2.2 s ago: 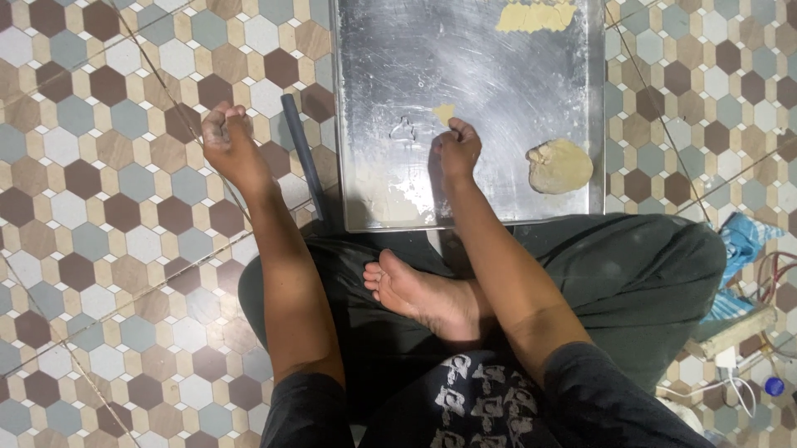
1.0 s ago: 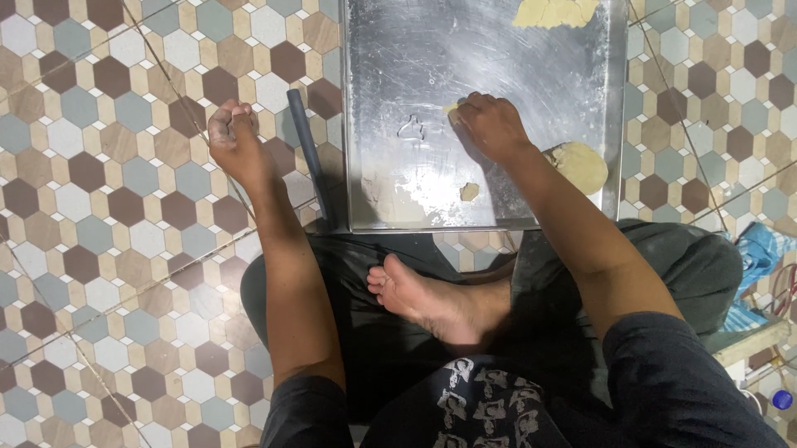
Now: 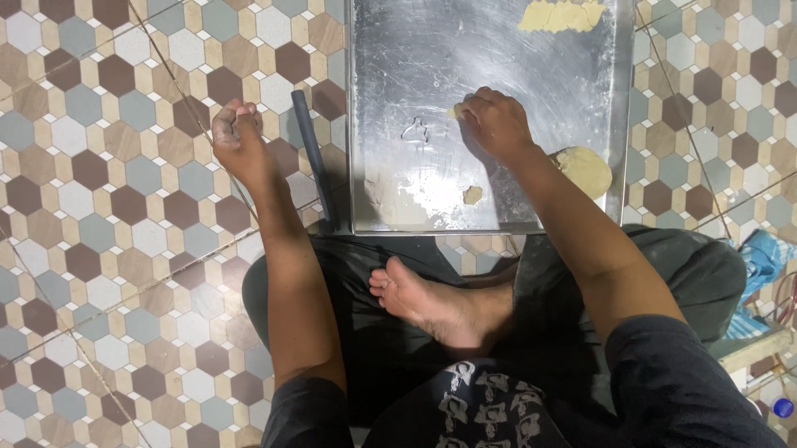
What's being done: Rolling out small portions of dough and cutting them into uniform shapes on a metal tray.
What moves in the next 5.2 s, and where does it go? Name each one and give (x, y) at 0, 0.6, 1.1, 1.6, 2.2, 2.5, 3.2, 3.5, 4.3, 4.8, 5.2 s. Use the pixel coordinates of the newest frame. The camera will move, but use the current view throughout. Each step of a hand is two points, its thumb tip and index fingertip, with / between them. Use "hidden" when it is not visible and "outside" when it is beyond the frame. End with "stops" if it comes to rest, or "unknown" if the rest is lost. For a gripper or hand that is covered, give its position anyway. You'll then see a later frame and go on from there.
tree-shaped dough cutout: (461, 112) (461, 112) (461, 112) (457, 111) (457, 103) (451, 87) (469, 217) (489, 255) (461, 210) (475, 99) (457, 79)
left hand: (241, 109)/(238, 100) (240, 111)/(237, 102) (239, 110)/(236, 103) (239, 109)/(235, 100) (240, 108)/(239, 98) (240, 108)/(237, 99) (459, 197)/(471, 212) (492, 245)/(486, 245) (452, 201)/(449, 195) (469, 92)/(460, 91) (434, 80)/(426, 66)
right hand: (465, 110)/(465, 111) (458, 123)/(462, 120) (459, 124)/(462, 117) (462, 107)/(465, 106) (464, 94)/(463, 88) (463, 80)/(459, 76) (484, 219)/(475, 220) (505, 258)/(490, 257) (564, 194)/(563, 184) (613, 154)/(640, 147) (613, 147)/(645, 142)

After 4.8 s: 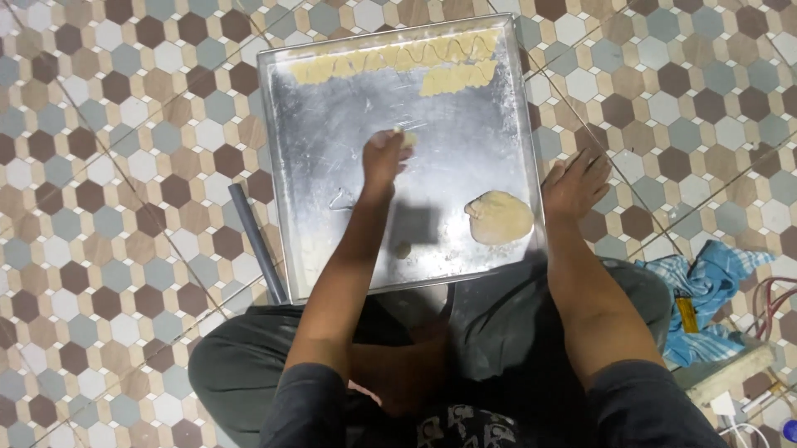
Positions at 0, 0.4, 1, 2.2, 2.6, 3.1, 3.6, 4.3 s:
tree-shaped dough cutout: (406, 139) (384, 126) (383, 125) (396, 86) (398, 89) (403, 92) (402, 87) (406, 84)
left hand: (399, 135)/(395, 134) (362, 132)/(354, 121) (383, 125)/(378, 121) (386, 97)/(381, 83) (394, 99)/(383, 86) (406, 105)/(392, 105) (401, 97)/(390, 98) (405, 98)/(394, 85)

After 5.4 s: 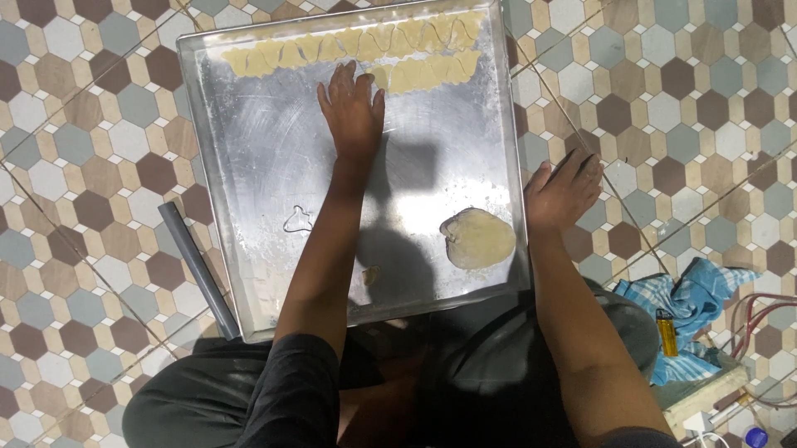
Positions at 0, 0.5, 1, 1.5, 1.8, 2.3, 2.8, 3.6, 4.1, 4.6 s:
small dough scrap: (370, 274) (370, 274) (370, 274) (370, 274) (371, 277) (403, 256) (417, 287) hidden hidden hidden
left hand: (382, 95)/(371, 79) (381, 96)/(368, 72) (275, 191)/(262, 175) (226, 290)/(218, 284) (232, 287)/(229, 277) (221, 298)/(219, 288) (311, 380)/(308, 359) (343, 295)/(358, 294) (367, 300)/(379, 308) (349, 287)/(375, 282)
right hand: (545, 168)/(580, 153) (546, 166)/(581, 151) (545, 166)/(578, 154) (511, 176)/(532, 160) (370, 300)/(371, 264) (398, 262)/(393, 252) (427, 256)/(416, 291) (343, 389)/(354, 334) (355, 366)/(360, 329) (354, 363)/(351, 349)

